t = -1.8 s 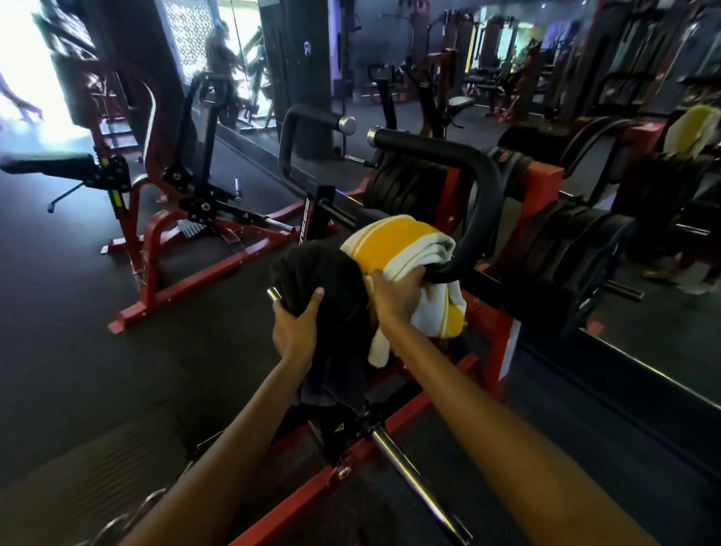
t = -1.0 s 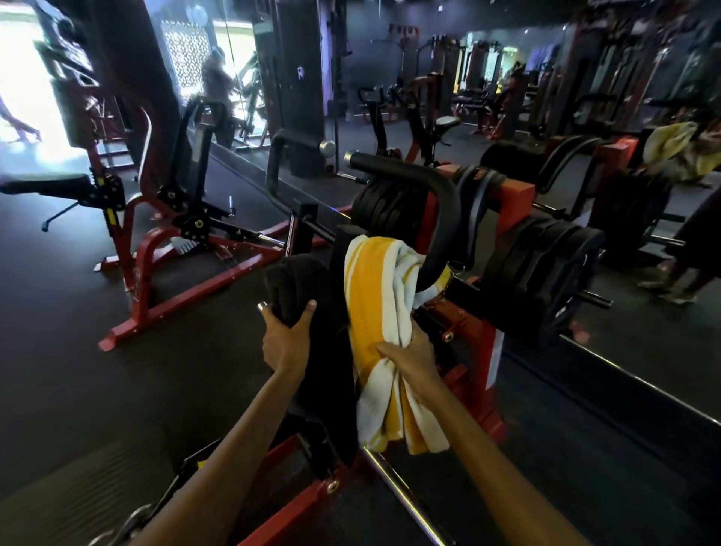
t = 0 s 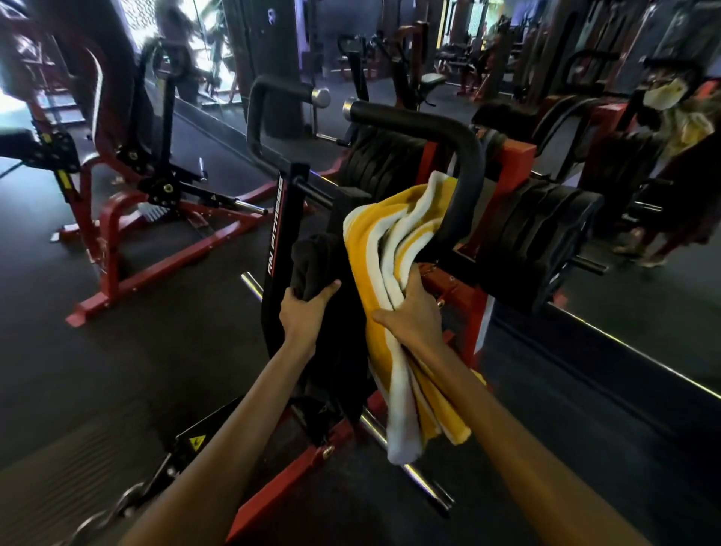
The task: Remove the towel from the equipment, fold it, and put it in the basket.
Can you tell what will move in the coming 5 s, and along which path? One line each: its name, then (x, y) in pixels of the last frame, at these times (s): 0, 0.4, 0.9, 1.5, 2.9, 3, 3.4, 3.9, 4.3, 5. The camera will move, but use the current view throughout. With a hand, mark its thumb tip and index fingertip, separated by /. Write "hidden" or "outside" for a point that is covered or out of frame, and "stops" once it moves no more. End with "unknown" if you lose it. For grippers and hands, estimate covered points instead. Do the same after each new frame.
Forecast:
yellow and white striped towel: (400, 310) (344, 318) (260, 351) (116, 522) hidden hidden hidden hidden hidden hidden
black towel: (327, 315) (286, 354) (194, 371) outside hidden hidden hidden hidden hidden hidden
left hand: (338, 280)/(315, 284) (295, 313)/(288, 311) (207, 353)/(191, 353) outside unknown
right hand: (370, 311)/(401, 259) (295, 313)/(315, 274) (205, 302)/(203, 292) (17, 525)/outside unknown

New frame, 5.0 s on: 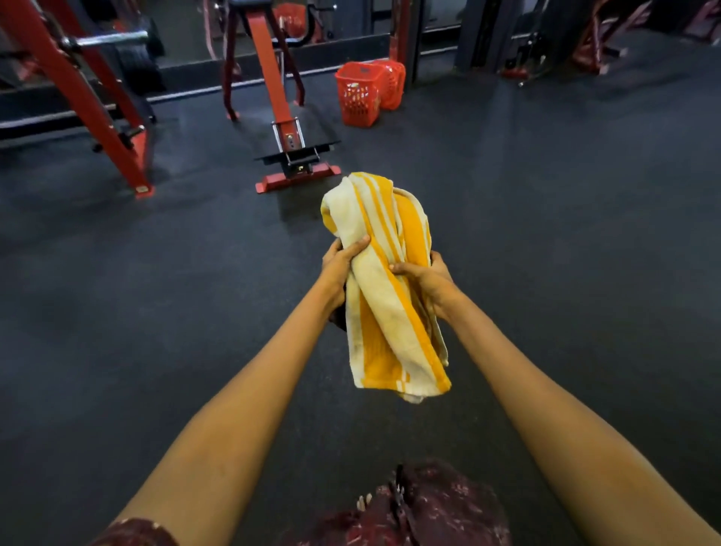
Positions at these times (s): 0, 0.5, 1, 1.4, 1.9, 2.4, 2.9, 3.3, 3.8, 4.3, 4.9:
yellow and white striped towel: (386, 284) (413, 169) (413, 104) (411, 65) (420, 28) (419, 16) (412, 7) outside (378, 3) (367, 34) (358, 73)
black towel: (339, 317) (379, 194) (387, 124) (389, 85) (402, 52) (403, 37) (401, 26) (387, 23) (373, 20) (365, 40) (364, 75)
left hand: (368, 238)/(358, 234) (398, 139)/(390, 144) (401, 86)/(396, 92) (402, 50)/(397, 57) (411, 21)/(405, 29) (407, 15)/(405, 20) (401, 11)/(401, 15) outside/(385, 8) (367, 3)/(363, 15) (358, 30)/(356, 42) (358, 70)/(346, 75)
right hand: (389, 259)/(419, 247) (413, 151)/(432, 153) (411, 93)/(425, 96) (410, 55)/(423, 61) (418, 25)/(427, 31) (416, 15)/(423, 19) (409, 9)/(413, 13) (396, 4)/(397, 5) (371, 5)/(372, 12) (359, 28)/(361, 38) (357, 70)/(353, 68)

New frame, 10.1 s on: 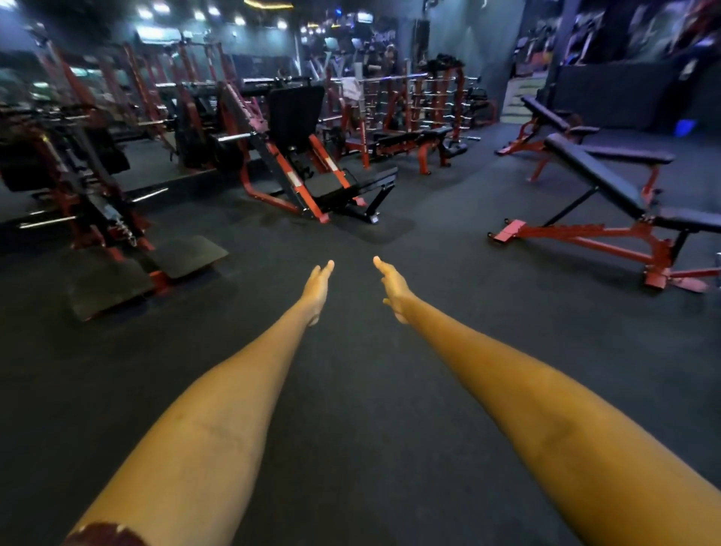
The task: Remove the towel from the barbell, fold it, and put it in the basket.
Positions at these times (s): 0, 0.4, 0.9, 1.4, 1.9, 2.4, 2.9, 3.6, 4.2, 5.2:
left hand: (333, 260)/(318, 266) (356, 212)/(343, 213) (361, 168)/(355, 174) (375, 148)/(376, 150) (394, 132)/(393, 135) (402, 122)/(401, 129) (421, 115)/(420, 120) (423, 111)/(419, 116) (414, 107)/(412, 111) (381, 97)/(378, 100)
right hand: (372, 258)/(379, 264) (380, 204)/(386, 211) (382, 160)/(385, 167) (381, 142)/(384, 150) (403, 126)/(408, 132) (412, 119)/(415, 126) (426, 112)/(428, 117) (433, 105)/(434, 109) (424, 103)/(424, 108) (386, 97)/(383, 103)

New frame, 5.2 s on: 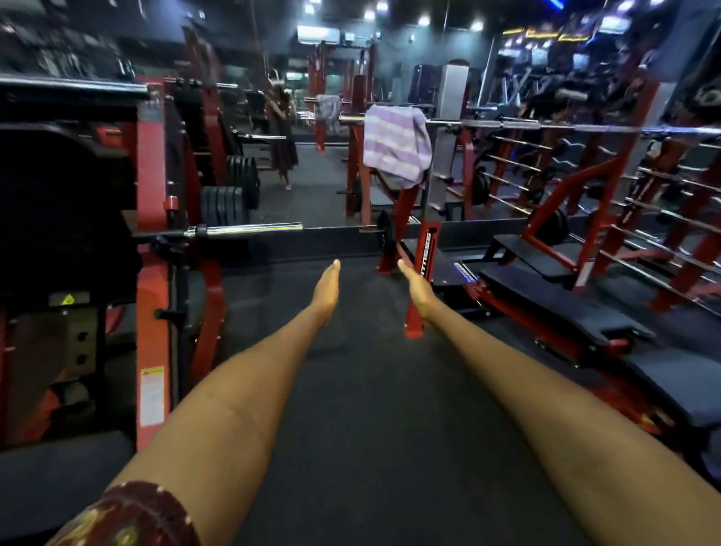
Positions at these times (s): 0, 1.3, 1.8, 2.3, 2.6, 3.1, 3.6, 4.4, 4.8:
purple and white striped towel: (397, 144) (397, 144) (394, 142) (397, 136) (395, 138) (390, 141) (381, 145) (324, 174) (329, 200)
left hand: (338, 261)/(335, 265) (388, 139)/(380, 138) (392, 130)/(384, 105) (382, 119)/(382, 110) (385, 126)/(381, 116) (374, 140)/(371, 134) unknown
right hand: (393, 263)/(393, 272) (401, 135)/(398, 137) (386, 121)/(398, 107) (401, 118)/(396, 116) (403, 126)/(399, 127) (387, 146)/(384, 136) (368, 159)/(369, 156) (331, 162)/(330, 152) unknown

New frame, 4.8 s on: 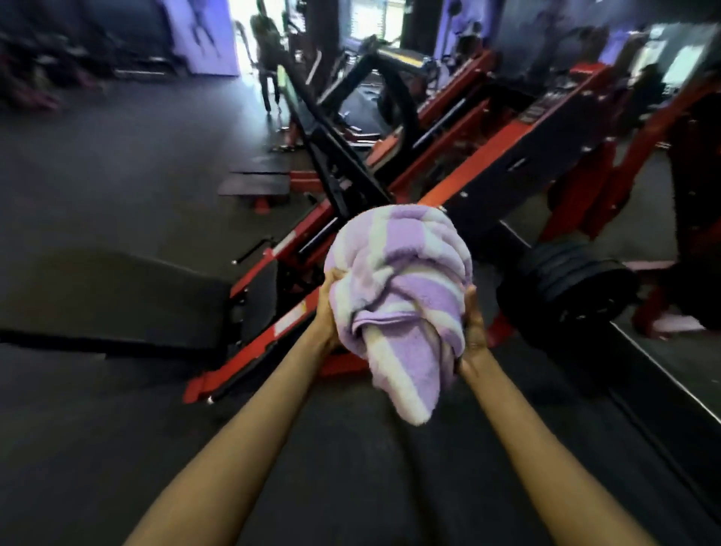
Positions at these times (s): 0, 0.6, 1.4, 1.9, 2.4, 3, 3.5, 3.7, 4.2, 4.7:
purple and white striped towel: (364, 356) (86, 397) outside outside outside outside outside outside outside outside

